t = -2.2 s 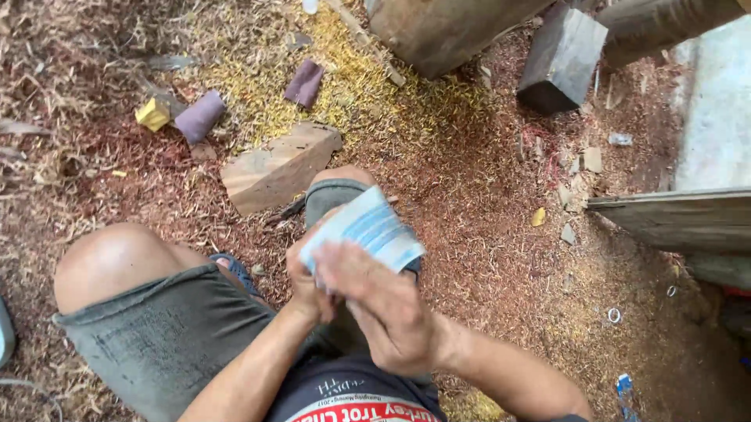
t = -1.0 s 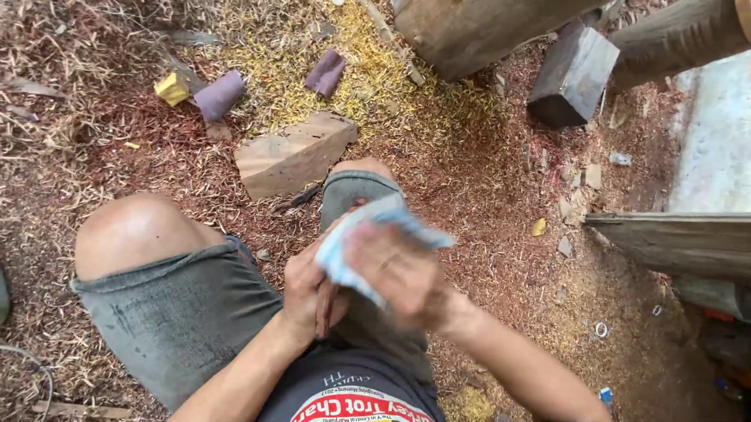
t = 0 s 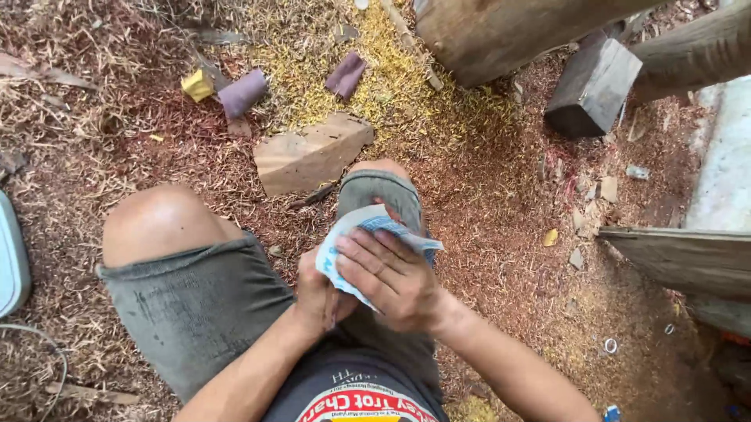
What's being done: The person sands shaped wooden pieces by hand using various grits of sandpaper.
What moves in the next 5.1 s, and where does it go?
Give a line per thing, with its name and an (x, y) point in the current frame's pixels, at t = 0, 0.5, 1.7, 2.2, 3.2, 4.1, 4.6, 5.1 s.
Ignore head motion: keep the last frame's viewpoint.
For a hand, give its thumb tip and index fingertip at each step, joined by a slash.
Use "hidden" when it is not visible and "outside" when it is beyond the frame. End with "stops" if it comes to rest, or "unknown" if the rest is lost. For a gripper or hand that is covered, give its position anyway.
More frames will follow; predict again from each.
dark reddish tapered wooden piece: (377, 216) (376, 217) (317, 249) (352, 239) (375, 264) (407, 201) (391, 253) (380, 277)
maroon sandpaper sheet with blue-printed white backing: (373, 244) (314, 276) (391, 181) (436, 201) (432, 199) (399, 247) (463, 184) (507, 212)
left hand: (312, 253)/(358, 236) (349, 260)/(357, 238) (344, 249)/(341, 227) (367, 249)/(368, 224) (381, 268)/(387, 237) (397, 255)/(394, 212) (370, 270)/(371, 261) (367, 286)/(378, 279)
right hand: (353, 303)/(326, 273) (337, 337)/(303, 301) (385, 229)/(378, 206) (426, 233)/(421, 204) (443, 249)/(432, 215) (412, 323)/(387, 285) (447, 252)/(433, 228) (479, 262)/(497, 270)

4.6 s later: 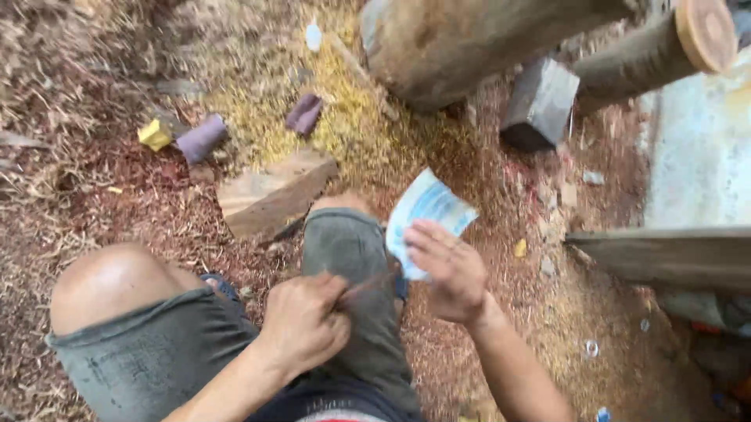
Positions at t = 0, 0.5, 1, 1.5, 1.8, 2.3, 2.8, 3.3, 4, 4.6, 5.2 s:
dark reddish tapered wooden piece: (358, 290) (348, 315) (338, 308) (338, 278) (357, 264) (358, 255) (353, 250) (359, 256) (370, 216) stops
maroon sandpaper sheet with blue-printed white backing: (427, 217) (475, 238) (440, 229) (404, 247) (410, 252) (424, 282) (380, 277) (378, 303) (431, 231) (357, 253) (361, 290)
left hand: (340, 305)/(340, 296) (337, 321)/(348, 313) (337, 298)/(353, 254) (343, 309)/(327, 270) (342, 291)/(336, 264) (353, 287)/(338, 254) (346, 289)/(331, 254) (347, 289)/(341, 257) (406, 224)/(395, 174) (345, 258)/(352, 238) (347, 284)/(348, 248)
right hand: (415, 285)/(399, 262) (450, 288)/(467, 297) (470, 271)/(465, 266) (383, 281)/(395, 239) (394, 252)/(408, 216) (420, 250)/(425, 246) (370, 250)/(384, 249) (366, 264)/(388, 267) (440, 254)/(449, 245) (389, 266)/(404, 272) (385, 298)/(376, 243)

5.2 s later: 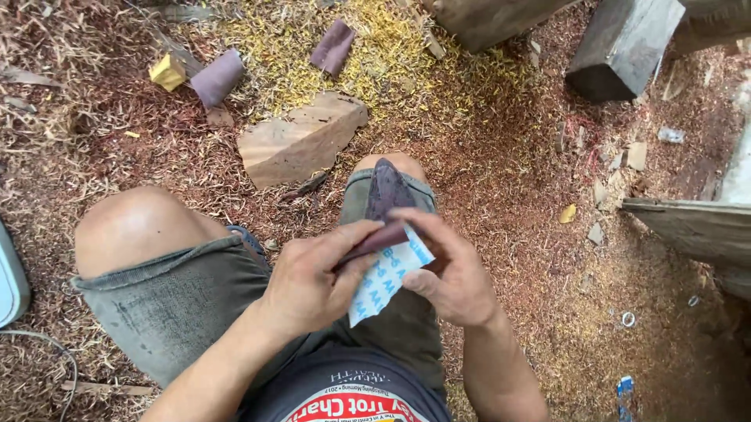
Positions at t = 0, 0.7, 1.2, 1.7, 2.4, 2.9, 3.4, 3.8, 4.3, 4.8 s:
dark reddish tapered wooden piece: (387, 193) (387, 193) (387, 193) (394, 225) (383, 219) (384, 222) (398, 219) (398, 218) (397, 217) (402, 231)
maroon sandpaper sheet with blue-printed white backing: (385, 264) (395, 243) (401, 240) (371, 231) (381, 262) (376, 251) (374, 240) (375, 255) (377, 249) (427, 259)
left hand: (370, 256)/(370, 217) (392, 279)/(401, 195) (401, 265)/(398, 197) (381, 246)/(368, 219) (392, 243)/(379, 247) (388, 242)/(379, 247) (395, 245)/(382, 260) (393, 247)/(381, 257) (389, 235)/(372, 239) (400, 273)/(409, 238)
right hand: (411, 275)/(402, 211) (400, 265)/(395, 210) (414, 251)/(409, 206) (413, 290)/(434, 256) (408, 289)/(419, 261) (409, 287)/(416, 256) (419, 281)/(420, 251) (413, 282)/(420, 250) (407, 280)/(417, 246) (421, 297)/(438, 255)

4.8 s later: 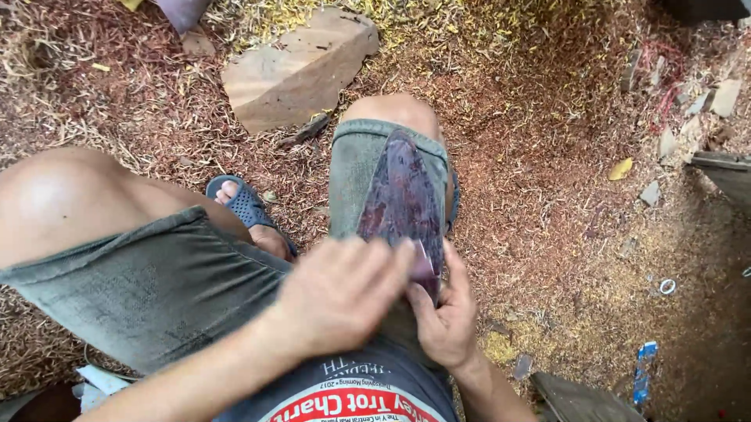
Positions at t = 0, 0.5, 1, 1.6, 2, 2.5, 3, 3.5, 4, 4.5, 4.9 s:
dark reddish tapered wooden piece: (401, 205) (417, 232) (391, 194) (395, 195) (418, 207) (418, 207) (418, 207) (416, 208) (411, 207) (410, 217) (391, 190)
maroon sandpaper sheet with blue-printed white backing: (417, 261) (410, 209) (423, 236) (415, 254) (263, 158) (333, 233) (335, 233) (303, 201) (361, 201) (413, 197) (447, 237)
left hand: (382, 274)/(395, 234) (398, 247)/(409, 206) (410, 251)/(423, 216) (396, 260)/(405, 231) (279, 167)/(270, 172) (339, 226)/(348, 214) (342, 224)/(349, 218) (297, 217)/(312, 186) (383, 210)/(362, 189) (416, 227)/(407, 218) (419, 241)/(424, 230)
right hand: (415, 286)/(441, 238) (407, 286)/(432, 235) (406, 281)/(425, 231) (409, 276)/(427, 227) (432, 298)/(472, 223) (370, 318)/(371, 244) (371, 287)/(360, 218) (391, 157)/(422, 117) (425, 259)/(449, 212) (422, 291)/(439, 245) (416, 294)/(434, 246)

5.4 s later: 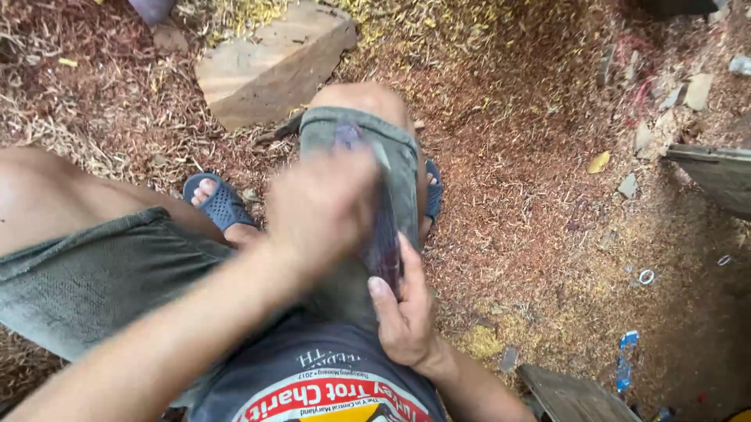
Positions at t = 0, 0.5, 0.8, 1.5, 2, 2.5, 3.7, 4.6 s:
dark reddish tapered wooden piece: (380, 223) (370, 223) (374, 228) (365, 177) (357, 197) (392, 209) (362, 223) (360, 237)
maroon sandpaper sheet with blue-printed white backing: (375, 158) hidden hidden hidden (400, 250) (334, 222) (334, 252) hidden
left hand: (370, 183)/(369, 177) (383, 251)/(394, 226) (368, 183)/(367, 172) (380, 261)/(388, 244) (368, 241)/(375, 224) (345, 233)/(327, 219) (360, 231)/(325, 243) (340, 191)/(327, 194)
right hand: (379, 283)/(397, 234) (374, 282)/(393, 232) (372, 281)/(392, 231) (375, 281)/(394, 232) (384, 280)/(398, 227) (477, 166)/(489, 134) (392, 215)/(392, 212) (380, 214)/(383, 215)

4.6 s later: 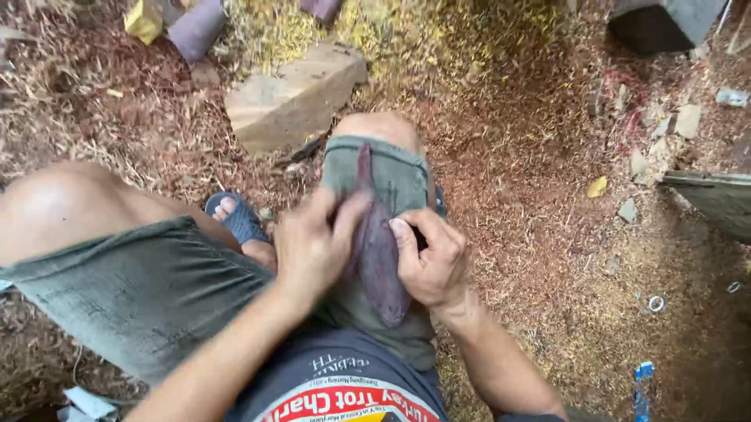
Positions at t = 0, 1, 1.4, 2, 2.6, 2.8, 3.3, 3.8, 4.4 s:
dark reddish tapered wooden piece: (377, 244) (375, 240) (374, 242) (372, 234) (375, 225) (373, 232) (377, 237) (375, 227) (369, 279)
maroon sandpaper sheet with blue-printed white backing: hidden (339, 166) hidden hidden hidden hidden hidden (364, 282) (277, 138)
left hand: (363, 197)/(350, 201) (365, 180)/(342, 188) (370, 180)/(351, 187) (372, 176)/(345, 183) (375, 214)/(349, 220) (366, 161)/(337, 171) (372, 205)/(336, 215) (377, 272)/(342, 276) (288, 97)/(272, 116)
right hand: (398, 219)/(401, 220) (395, 218)/(403, 229) (396, 213)/(402, 224) (394, 212)/(400, 219) (400, 213)/(403, 212) (403, 213)/(410, 201) (410, 212)/(420, 204) (414, 215)/(424, 209) (329, 252)/(335, 171)

